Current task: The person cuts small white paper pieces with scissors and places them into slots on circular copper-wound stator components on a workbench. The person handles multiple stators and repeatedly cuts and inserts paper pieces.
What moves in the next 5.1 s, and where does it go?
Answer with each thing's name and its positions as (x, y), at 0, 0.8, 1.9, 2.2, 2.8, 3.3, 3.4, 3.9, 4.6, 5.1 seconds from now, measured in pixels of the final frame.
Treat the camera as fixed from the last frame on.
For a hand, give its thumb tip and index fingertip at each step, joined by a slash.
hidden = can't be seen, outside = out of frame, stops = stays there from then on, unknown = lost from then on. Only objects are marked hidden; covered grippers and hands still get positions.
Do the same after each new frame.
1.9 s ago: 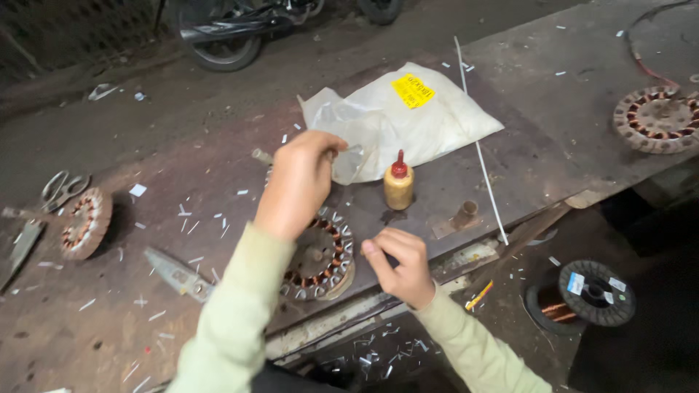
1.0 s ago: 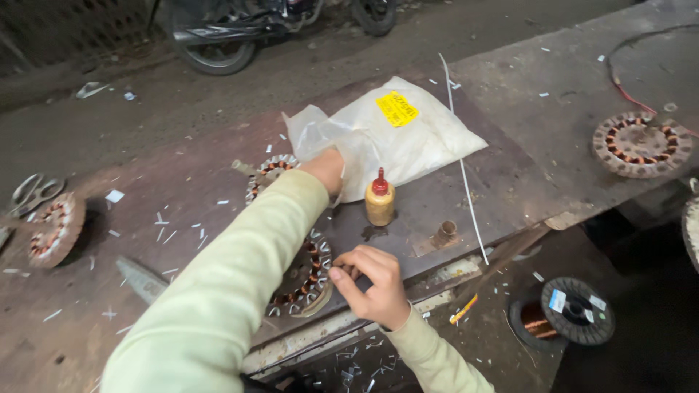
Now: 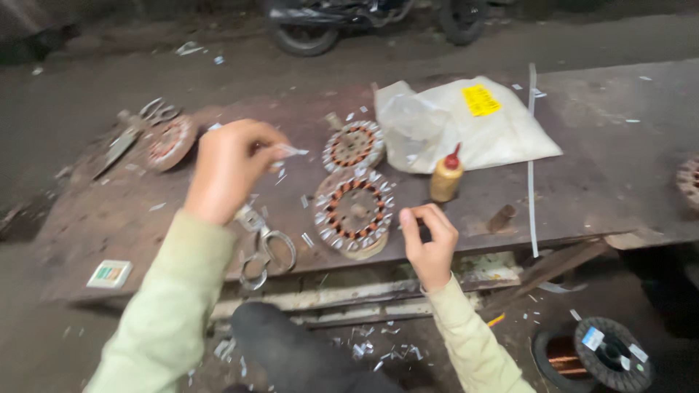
large silver scissors: (257, 226) (255, 244) (297, 310) (297, 308) (303, 317) (267, 218) stops
small white paper piece: (291, 151) (245, 265) (276, 276) (275, 275) (274, 282) (245, 293) (256, 290) (311, 295) (313, 276) (316, 197)
left hand: (277, 160)/(277, 151) (243, 267)/(237, 259) (271, 280)/(268, 271) (271, 280)/(268, 270) (275, 288)/(272, 277) (244, 302)/(241, 292) (253, 302)/(248, 289) (308, 302)/(306, 295) (302, 272)/(295, 272) (316, 210)/(309, 192)
right hand: (405, 212)/(407, 217) (278, 289)/(278, 269) (289, 347)/(313, 345) (297, 349)/(317, 348) (295, 346)/(315, 349) (258, 261)/(268, 243) (268, 268)/(271, 256) (318, 296)/(312, 286) (313, 285)/(311, 274) (324, 192)/(326, 183)

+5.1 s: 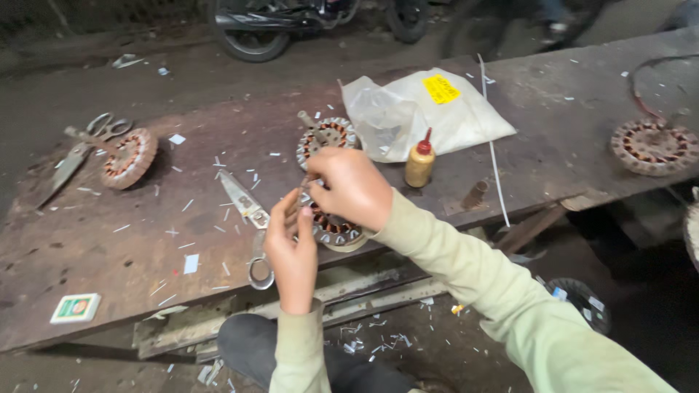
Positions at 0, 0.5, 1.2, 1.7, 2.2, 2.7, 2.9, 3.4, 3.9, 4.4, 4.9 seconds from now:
large silver scissors: (256, 214) (256, 214) (256, 214) (256, 214) (256, 214) (256, 214) (256, 214) (269, 232) (296, 285) (307, 304) (309, 309)
small white paper piece: (307, 193) (310, 195) (308, 194) (313, 180) (316, 178) hidden hidden hidden hidden hidden hidden
small white paper piece: (191, 264) (191, 264) (191, 264) (191, 264) (191, 264) (191, 264) (204, 265) (236, 267) (265, 268) (273, 278) (272, 287)
left hand: (308, 207)/(298, 191) (312, 210)/(301, 190) (309, 204)/(296, 185) (313, 199)/(298, 185) (315, 184)/(310, 175) (301, 187)/(296, 179) (195, 235)/(173, 231) (207, 255)/(199, 255) (265, 270)/(261, 259) (273, 284)/(267, 273) (275, 287)/(268, 276)
right hand: (314, 188)/(315, 179) (312, 183)/(320, 171) (314, 191)/(319, 176) (321, 183)/(321, 170) (323, 179)/(317, 169) (323, 180)/(323, 165) (280, 283)/(284, 274) (280, 278)/(289, 253) (318, 337)/(320, 322) (301, 348)/(321, 334) (313, 341)/(329, 338)

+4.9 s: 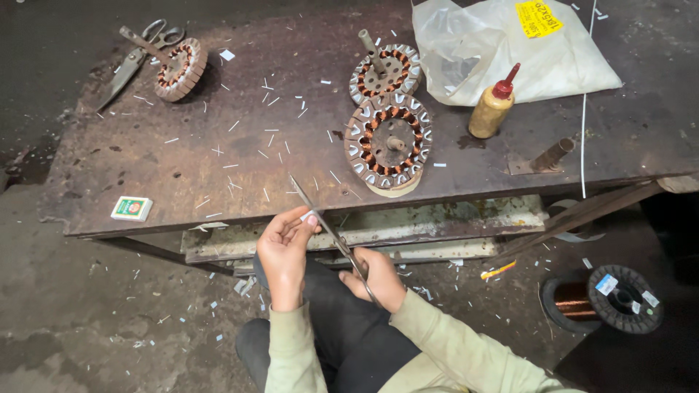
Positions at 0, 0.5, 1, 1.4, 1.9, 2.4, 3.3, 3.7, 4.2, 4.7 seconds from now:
large silver scissors: (342, 245) (330, 234) (319, 219) (282, 157) (287, 160) stops
copper-wound stator with white slot papers: (389, 141) (389, 141) (389, 141) (389, 141) (389, 141) (389, 141) (392, 147) (408, 149) (411, 162) (425, 171)
small white paper piece: (309, 217) (294, 212) (269, 217) (274, 210) (329, 219) (353, 229) (401, 124) (435, 126) (447, 139) (450, 132)
left hand: (312, 218)/(306, 206) (297, 218)/(291, 207) (274, 222)/(265, 205) (271, 216)/(264, 203) (322, 222)/(320, 220) (338, 222)/(324, 216) (397, 145)/(392, 111) (426, 152)/(408, 123) (430, 159)/(419, 137) (440, 173)/(430, 151)
right hand: (341, 275)/(357, 274) (327, 291)/(348, 263) (319, 268)/(333, 267) (289, 198)/(296, 191) (334, 214)/(326, 207) (351, 244)/(352, 220) (411, 124)/(414, 114) (437, 146)/(439, 112) (437, 152)/(440, 134) (448, 163)/(453, 147)

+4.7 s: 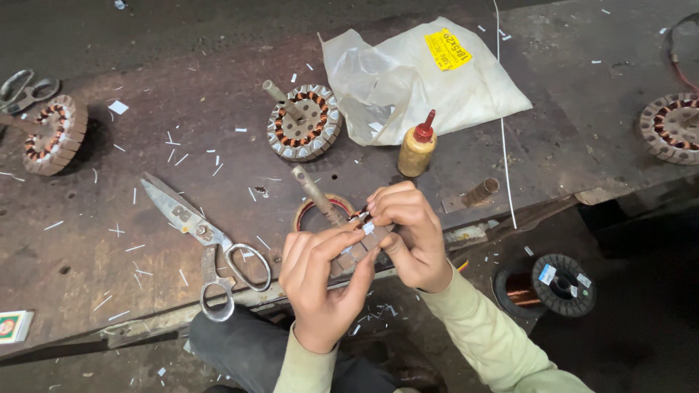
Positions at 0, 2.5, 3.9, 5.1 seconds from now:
copper-wound stator with white slot papers: (358, 240) (257, 141) stops
brown copper-wound stator with open slots: (674, 128) (667, 222) (317, 212) (320, 203)
left hand: (371, 250)/(355, 233) (294, 233)/(243, 201) (276, 211)/(279, 197) (253, 194)/(257, 173)
right hand: (378, 240)/(381, 219) outside/(688, 190) (336, 153)/(319, 169) (359, 184)/(368, 190)

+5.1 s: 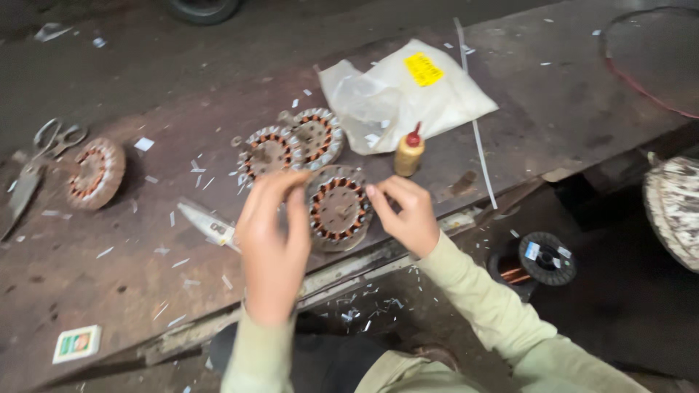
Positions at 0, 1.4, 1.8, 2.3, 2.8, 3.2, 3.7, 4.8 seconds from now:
large silver scissors: (224, 234) (224, 234) (248, 246) (275, 258) (308, 300) (297, 302) (303, 306) (305, 340)
small white paper piece: hidden (196, 226) (174, 273) (204, 293) (222, 296) (257, 287) (271, 286) (209, 313)
left hand: (298, 203)/(300, 186) (198, 236)/(191, 228) (183, 277)/(173, 282) (210, 297)/(203, 289) (225, 292)/(219, 285) (262, 289)/(254, 279) (269, 292)/(263, 283) (212, 317)/(203, 305)
right hand: (373, 188)/(380, 192) (373, 241)/(375, 245) (253, 307)/(250, 274) (285, 313)/(296, 284) (308, 348)/(315, 337) (293, 347)/(307, 320) (297, 341)/(307, 319) (325, 375)/(331, 370)

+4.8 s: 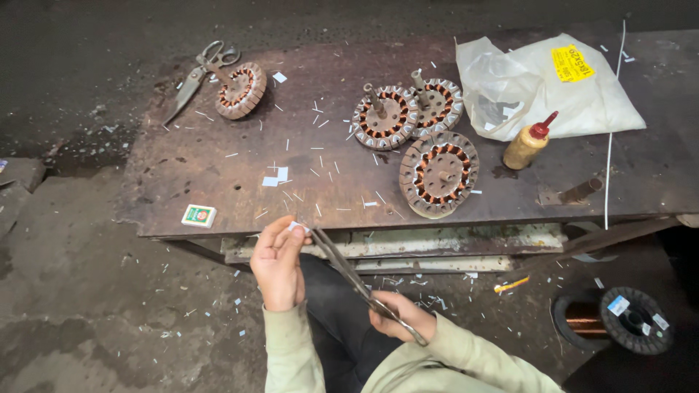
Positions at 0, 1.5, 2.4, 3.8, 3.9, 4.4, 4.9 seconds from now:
large silver scissors: (358, 286) (357, 300) (352, 309) (412, 255) (409, 253) (387, 266) (369, 251)
small white paper piece: (296, 227) (265, 235) (283, 269) hidden hidden hidden hidden
small white paper piece: (323, 268) (323, 268) (323, 268) (323, 268) (363, 299) (336, 264) (340, 309)
left hand: (297, 231)/(292, 219) (271, 242)/(260, 224) (286, 274)/(269, 258) (354, 283)/(346, 270) (362, 300)/(360, 283) (344, 268)/(337, 274) (353, 301)/(356, 289)
right hand: (371, 320)/(376, 319) (377, 333)/(378, 329) (364, 358)/(386, 343) (417, 287)/(420, 290) (418, 288)/(420, 290) (396, 307)/(401, 304) (366, 291)/(368, 290)

